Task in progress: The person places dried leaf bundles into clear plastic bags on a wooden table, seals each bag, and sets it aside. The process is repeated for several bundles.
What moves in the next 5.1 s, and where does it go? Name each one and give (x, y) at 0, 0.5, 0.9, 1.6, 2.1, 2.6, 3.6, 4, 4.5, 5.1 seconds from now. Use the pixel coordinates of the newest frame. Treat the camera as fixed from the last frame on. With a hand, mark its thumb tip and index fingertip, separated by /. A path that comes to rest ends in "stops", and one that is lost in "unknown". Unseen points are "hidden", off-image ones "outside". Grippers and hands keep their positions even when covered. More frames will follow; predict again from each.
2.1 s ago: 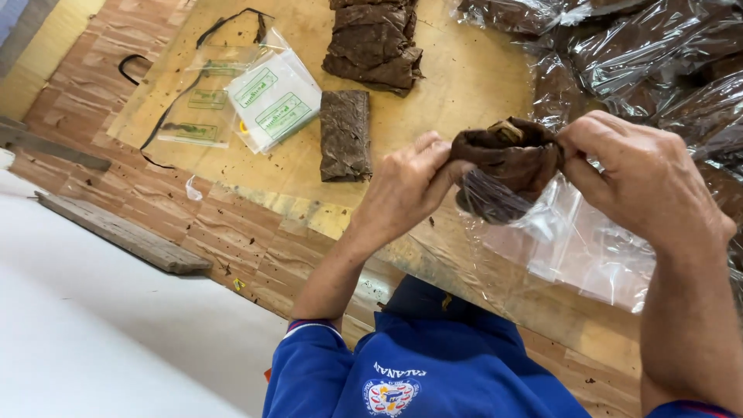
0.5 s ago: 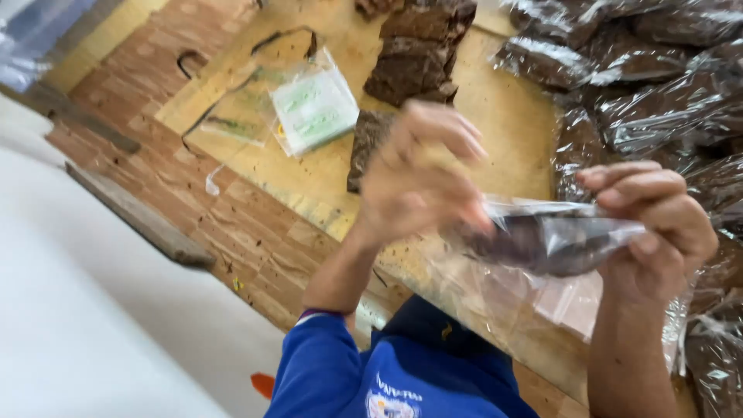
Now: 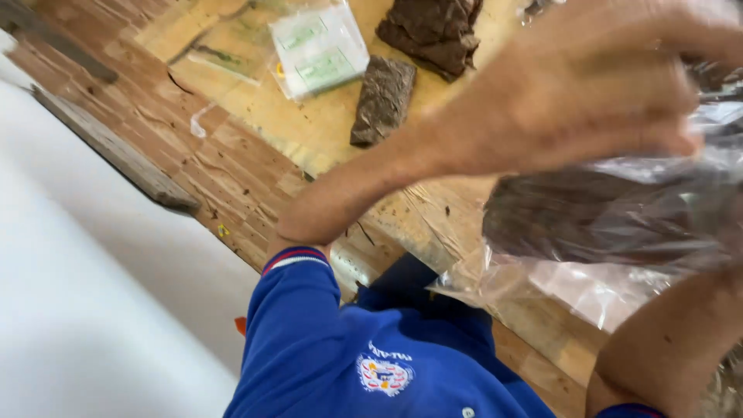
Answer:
dried brown leaf bundle: (598, 218) (638, 207) (597, 243) (468, 137) (476, 162) (476, 172) (481, 204) (486, 192) (536, 206) (541, 202)
clear plastic bag: (604, 218) (680, 194) (644, 228) (465, 126) (469, 156) (477, 166) (486, 200) (489, 193) (514, 210) (494, 179)
left hand: (691, 135)/(669, 111) (712, 145)/(686, 128) (599, 166)/(609, 165) (418, 73)/(429, 80) (407, 133)/(406, 85) (439, 154)/(431, 143) (471, 207)/(467, 186) (476, 203)/(470, 182) (438, 197)/(434, 189) (474, 191)/(480, 193)

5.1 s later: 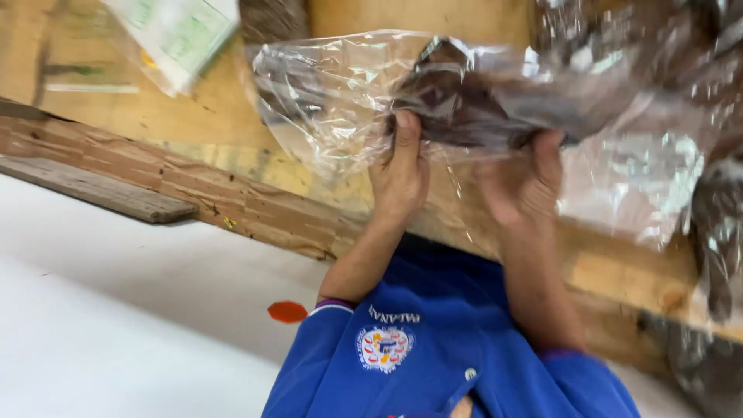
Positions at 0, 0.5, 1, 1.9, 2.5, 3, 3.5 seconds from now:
dried brown leaf bundle: (493, 107) (463, 184) (460, 142) (450, 128) (458, 122) (506, 176) (487, 211)
clear plastic bag: (430, 99) (513, 161) (484, 135) (476, 121) (499, 112) (553, 162) (538, 195)
left hand: (411, 122)/(425, 117) (488, 146)/(495, 118) unknown
right hand: (549, 132)/(537, 92) (507, 152)/(498, 114) (503, 64)/(494, 61) (542, 56)/(515, 63) (588, 47)/(565, 51) (648, 216)/(666, 52) (475, 169)/(485, 131)

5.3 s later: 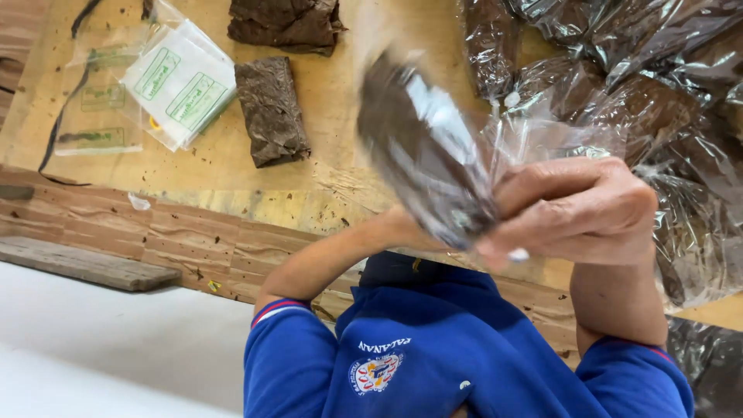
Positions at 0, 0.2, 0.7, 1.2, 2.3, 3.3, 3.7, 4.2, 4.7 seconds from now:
dried brown leaf bundle: (424, 151) (429, 241) (438, 179) (422, 159) (403, 176) hidden hidden hidden hidden
clear plastic bag: (432, 157) (431, 238) (440, 176) (426, 139) (396, 172) hidden hidden hidden hidden
clear plastic bag: hidden hidden hidden hidden hidden (487, 174) (488, 192) (454, 197) (431, 191)
left hand: (465, 231)/(483, 218) (502, 191)/(503, 168) (453, 115)/(456, 97) (435, 151)/(435, 141) (345, 153)/(333, 153) (381, 175)/(379, 163) (428, 180)/(415, 149) (432, 179)/(429, 166) (453, 239)/(464, 209)
right hand: (506, 233)/(485, 231) (508, 224)/(488, 209) (473, 122)/(468, 111) (447, 134)/(446, 126) (410, 195)/(424, 115) (540, 178)/(543, 154) (523, 205)/(522, 191) (469, 218)/(473, 212) (529, 174)/(562, 150)

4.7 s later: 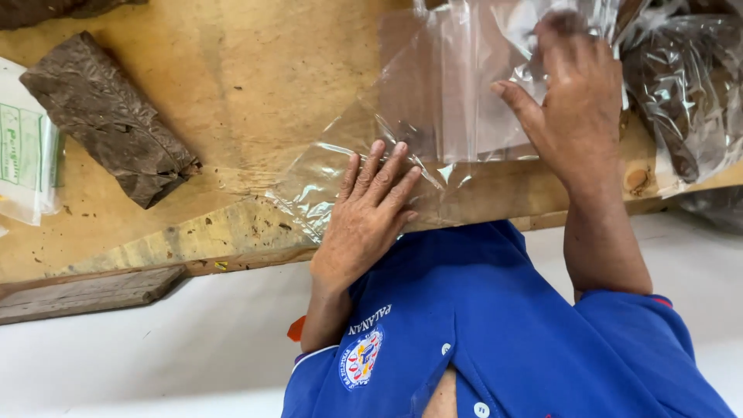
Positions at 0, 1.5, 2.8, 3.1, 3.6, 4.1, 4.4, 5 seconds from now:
clear plastic bag: (371, 157) (402, 141) (389, 145) (383, 141) (362, 161) (326, 180) (321, 187) (329, 194)
left hand: (416, 207)/(418, 168) (415, 203)/(414, 166) (414, 200)/(411, 165) (415, 201)/(412, 165) (412, 205)/(408, 171) (409, 213)/(387, 185) (410, 214)/(404, 207) (311, 182)/(316, 182)
right hand: (489, 90)/(527, 39) (516, 66)/(533, 77) (482, 76)/(500, 92) (479, 81)/(485, 78) (435, 136)/(445, 138) (405, 193)/(409, 184) (413, 219)/(423, 194) (408, 213)/(423, 190)

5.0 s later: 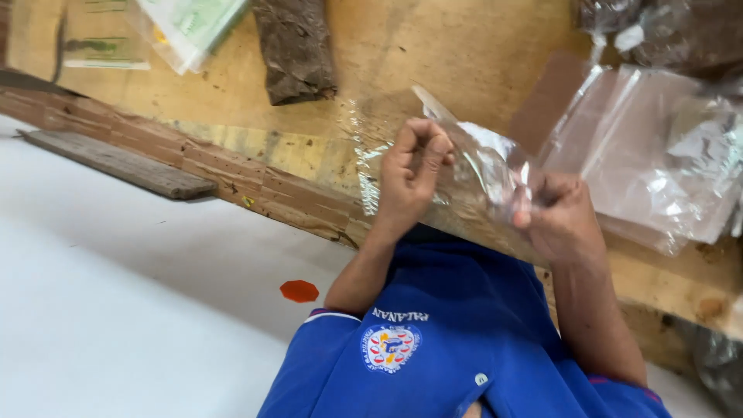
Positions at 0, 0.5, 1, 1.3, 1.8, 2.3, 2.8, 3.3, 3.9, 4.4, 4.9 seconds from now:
flat folded dried leaf bundle: (294, 44) (294, 44) (294, 44) (294, 44) (294, 44) (294, 44) (294, 44) (300, 21) (318, 51) (407, 136) (443, 124)
clear plastic bag: (447, 163) (451, 139) (437, 139) (438, 143) (472, 154) (519, 153) (508, 163) (671, 8) (523, 88) (487, 61) (503, 15)
left hand: (447, 142)/(449, 144) (526, 195)/(527, 174) (513, 176)/(512, 172) (500, 162)/(497, 166) (432, 144)/(437, 145) (463, 147)/(467, 130) (446, 152)/(458, 148) (310, 25)/(278, 46) (322, 70)/(300, 41) (391, 168)/(370, 125) (416, 148)/(428, 108)
right hand: (503, 215)/(523, 203) (497, 193)/(521, 182) (504, 197)/(517, 192) (510, 195)/(515, 192) (561, 160)/(546, 161) (595, 155)/(574, 147) (579, 145)/(586, 150) (637, 110)/(634, 118) (591, 30)/(576, 51) (507, 20)/(508, 15) (439, 92)/(438, 78)

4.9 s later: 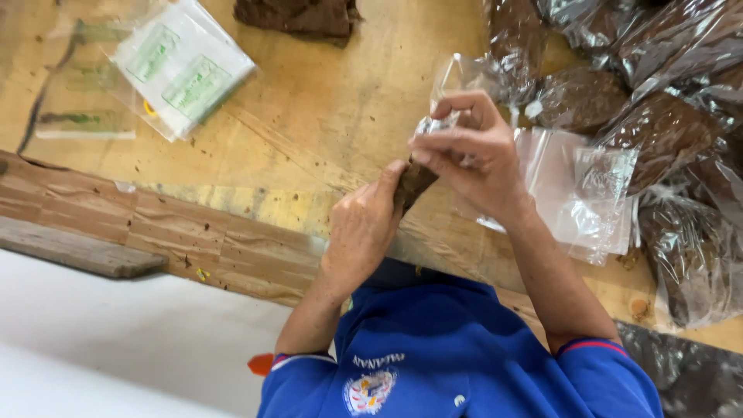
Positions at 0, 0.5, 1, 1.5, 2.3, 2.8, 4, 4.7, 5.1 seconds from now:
flat folded dried leaf bundle: (416, 176) (395, 188) (392, 195) (400, 180) (440, 146) (423, 151) (386, 204) (411, 160) (448, 102)
clear plastic bag: (455, 99) (419, 110) (394, 129) (393, 126) (441, 137) (432, 119) (374, 201) (370, 159) (421, 58)
left hand: (395, 197)/(404, 165) (391, 194)/(369, 136) (386, 199)/(356, 159) (390, 187)/(353, 160) (424, 236)/(393, 222) (407, 203)/(404, 199) (357, 203)/(362, 186) (397, 154)/(394, 115) outside
right hand: (416, 149)/(415, 139) (420, 172)/(406, 169) (400, 198)/(395, 199) (408, 197)/(424, 160) (459, 160)/(481, 143) (446, 189)/(456, 174) (382, 176)/(380, 167) (401, 174)/(420, 104) (464, 115)/(470, 95)

